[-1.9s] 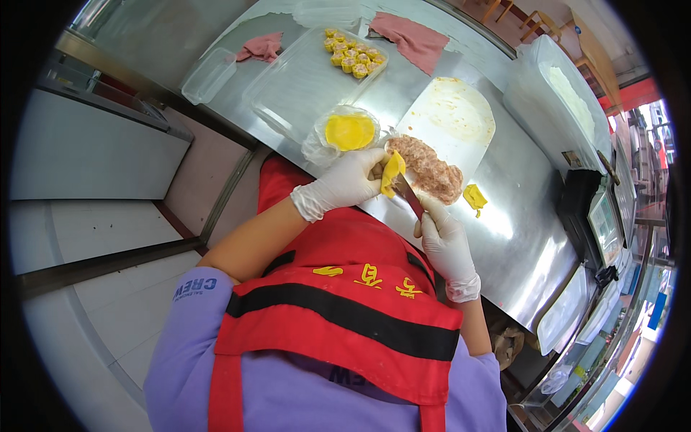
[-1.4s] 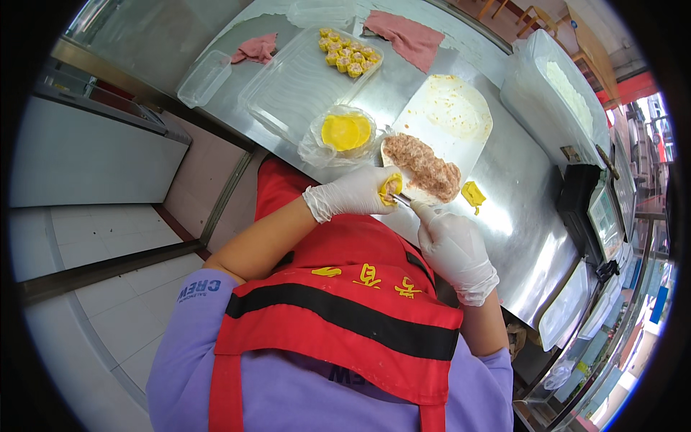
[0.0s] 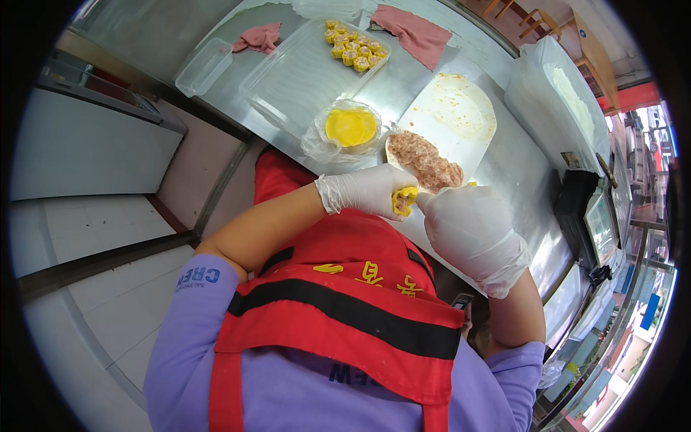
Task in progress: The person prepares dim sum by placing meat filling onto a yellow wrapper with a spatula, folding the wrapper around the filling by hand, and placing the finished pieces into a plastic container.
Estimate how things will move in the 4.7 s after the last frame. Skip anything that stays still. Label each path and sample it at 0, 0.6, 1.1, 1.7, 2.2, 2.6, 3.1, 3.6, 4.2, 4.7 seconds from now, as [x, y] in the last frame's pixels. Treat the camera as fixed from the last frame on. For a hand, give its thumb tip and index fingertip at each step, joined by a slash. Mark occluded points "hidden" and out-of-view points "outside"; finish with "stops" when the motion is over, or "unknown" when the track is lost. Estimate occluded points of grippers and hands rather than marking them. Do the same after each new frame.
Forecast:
metal spatula: [417, 199] [446, 196] [460, 201] [450, 209] [458, 201] [436, 203] [453, 195] [433, 200] [457, 189] [427, 195]
yellow-wrapped dumpling: [404, 201] [401, 189] [397, 184] [399, 189] [403, 178] [398, 185] [390, 163] [394, 175] [388, 179] [386, 184]
left hand: [401, 217]/[406, 199] [414, 215]/[439, 174] [419, 207]/[431, 156] [420, 203]/[416, 190] [414, 200]/[421, 169] [414, 200]/[415, 187] [402, 182]/[404, 157] [409, 192]/[415, 174] [404, 194]/[404, 178] [388, 194]/[394, 178]
right hand: [437, 214]/[436, 211] [490, 223]/[474, 204] [486, 229]/[477, 205] [470, 235]/[467, 212] [472, 232]/[473, 205] [455, 229]/[453, 206] [465, 223]/[463, 202] [449, 226]/[450, 203] [465, 214]/[467, 193] [436, 207]/[434, 199]

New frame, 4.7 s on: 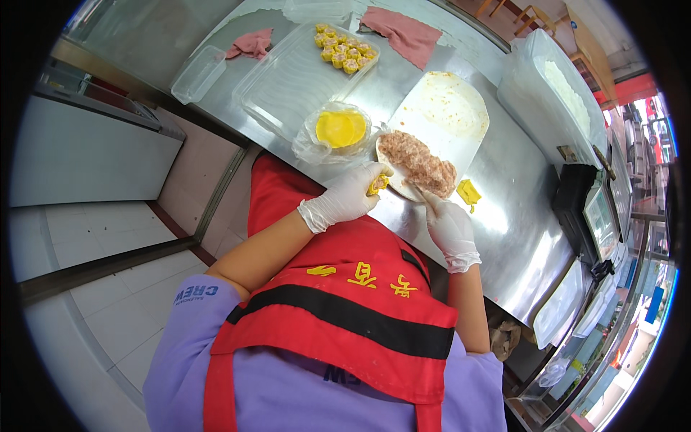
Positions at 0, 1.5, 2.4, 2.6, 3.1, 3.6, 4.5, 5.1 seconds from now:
metal spatula: [420, 194] [408, 199] [418, 187] [410, 187] [397, 193] [415, 193] [412, 191] [411, 181]
yellow-wrapped dumpling: [378, 184] [372, 183] [377, 174] [366, 172] [367, 174] [375, 170] [360, 172] [366, 170]
left hand: [380, 194]/[386, 177] [389, 197]/[389, 186] [386, 193]/[395, 163] [385, 190]/[390, 169] [394, 186]/[383, 178] [400, 185]/[399, 156] [389, 174]/[378, 170] [393, 180]/[395, 160]
right hand: [429, 206]/[427, 198] [432, 219]/[426, 201] [432, 214]/[430, 191] [425, 214]/[423, 191] [420, 218]/[416, 198] [437, 218]/[434, 195] [434, 215]/[430, 192] [429, 208]/[429, 184]

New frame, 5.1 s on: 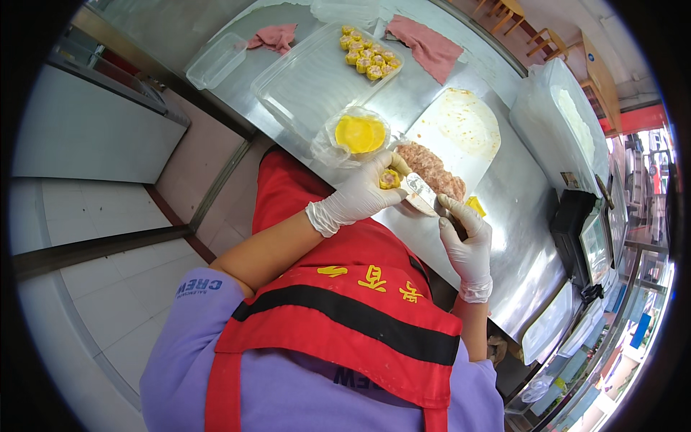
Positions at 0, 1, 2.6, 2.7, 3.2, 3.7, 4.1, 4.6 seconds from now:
metal spatula: [426, 194] [436, 195] [454, 220] [455, 220] [463, 229] [437, 212] [434, 206] [437, 191]
yellow-wrapped dumpling: [389, 180] [314, 102] [341, 57] [344, 56] [341, 55] [344, 49] stops
left hand: [409, 192]/[412, 173] [314, 91]/[320, 87] [340, 69]/[334, 52] [344, 66]/[341, 47] [338, 67]/[332, 46] [346, 133]/[338, 130] [351, 128]/[343, 121] [347, 135]/[342, 133]
right hand: [441, 222]/[443, 199] [446, 219]/[446, 202] [461, 242]/[463, 230] [461, 242]/[463, 230] [464, 250]/[466, 236] [445, 235]/[446, 220] [441, 229]/[442, 214] [443, 213]/[444, 197]

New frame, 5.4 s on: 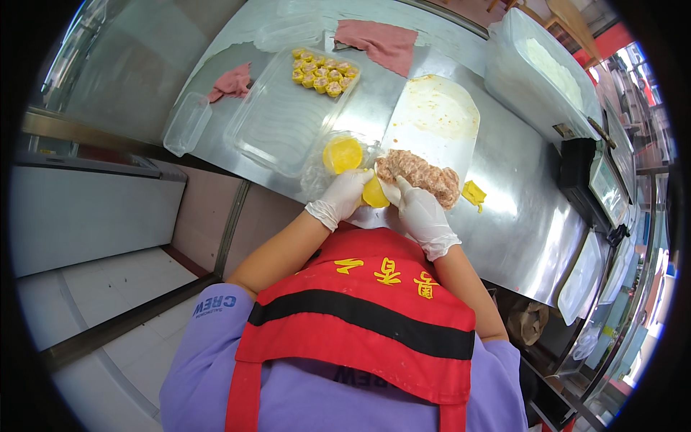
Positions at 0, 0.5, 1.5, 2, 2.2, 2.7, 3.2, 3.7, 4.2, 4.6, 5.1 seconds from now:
metal spatula: [397, 188] [405, 191] [443, 197] [443, 194] [446, 195] [447, 210] [419, 208] [421, 206] [429, 197] [419, 203] [431, 197]
yellow dumpling wrapper: [375, 192] [386, 192] [408, 194] [409, 197] [401, 191] [389, 181] [398, 202] [401, 192] [404, 189] [404, 190] [393, 176]
left hand: [371, 173]/[380, 174] [372, 166]/[392, 166] [401, 172]/[414, 174] [408, 174]/[417, 180] [398, 167]/[409, 171] [382, 162]/[398, 167] [396, 179]/[408, 189] [399, 179]/[412, 180] [396, 173]/[418, 174] [393, 169]/[415, 172] [382, 157]/[404, 157]
right hand: [404, 196]/[400, 177] [417, 214]/[408, 194] [454, 216]/[447, 202] [453, 213]/[449, 200] [456, 216]/[449, 203] [447, 219]/[446, 203] [443, 226]/[437, 213] [443, 226]/[439, 212] [448, 224]/[445, 205] [447, 223]/[441, 209] [451, 225]/[447, 208]

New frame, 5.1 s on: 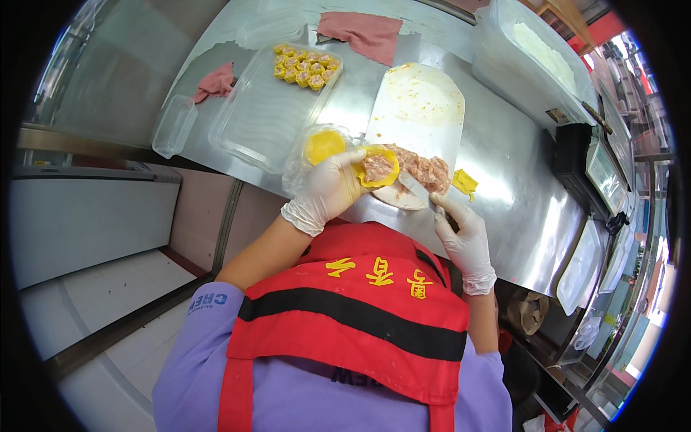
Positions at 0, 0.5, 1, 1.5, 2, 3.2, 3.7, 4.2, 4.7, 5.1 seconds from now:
metal spatula: [417, 188] [415, 194] [401, 205] [418, 204] [409, 210] [404, 208] [405, 211] [408, 215] [448, 191] [427, 193]
yellow dumpling wrapper: [377, 167] [394, 174] [386, 193] [400, 194] [397, 202] [395, 199] [393, 206] [394, 212] [384, 187] [391, 187]
left hand: [363, 149]/[387, 147] [369, 164]/[394, 154] [394, 209]/[396, 188] [404, 214]/[417, 183] [396, 219]/[401, 199] [392, 213]/[398, 197] [400, 219]/[408, 202] [393, 223]/[393, 209] [402, 212]/[401, 195] [415, 196]/[410, 183]
right hand: [438, 216]/[434, 198] [436, 222]/[430, 204] [431, 227]/[422, 212] [440, 224]/[434, 210] [436, 230]/[424, 216] [431, 229]/[418, 208] [431, 234]/[421, 218] [428, 235]/[423, 220] [482, 229]/[468, 203] [449, 220]/[447, 198]

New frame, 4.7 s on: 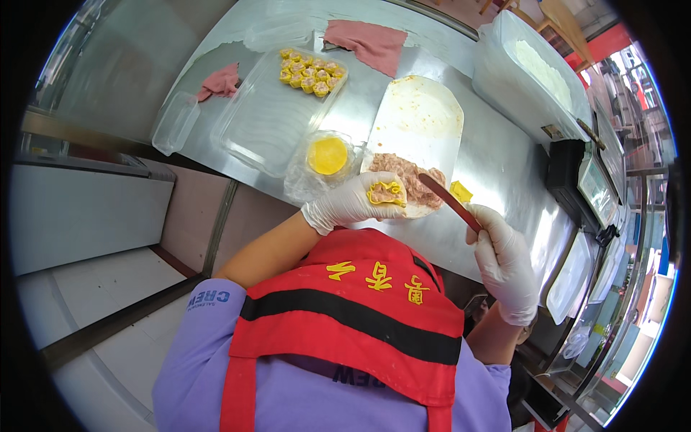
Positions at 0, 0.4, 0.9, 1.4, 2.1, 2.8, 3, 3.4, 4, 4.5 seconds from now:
metal spatula: [449, 201] [428, 202] [434, 209] [420, 210] [418, 205] [433, 199] [420, 198] stops
yellow dumpling wrapper: [385, 194] [394, 195] [393, 190] [405, 211] [394, 192] [391, 181] [389, 184] stops
left hand: [402, 220]/[402, 203] [416, 205]/[411, 192] [418, 205]/[410, 195] [418, 227]/[417, 208] [418, 214]/[412, 201] [411, 199]/[412, 178] [406, 199]/[405, 185] [411, 204]/[415, 181] [403, 196]/[406, 160] [404, 195]/[404, 174]
right hand: [479, 238]/[468, 213] [448, 229]/[447, 208] [449, 234]/[452, 213] [417, 223]/[422, 212] [437, 226]/[437, 206] [448, 224]/[450, 205] [435, 223]/[439, 201] stops

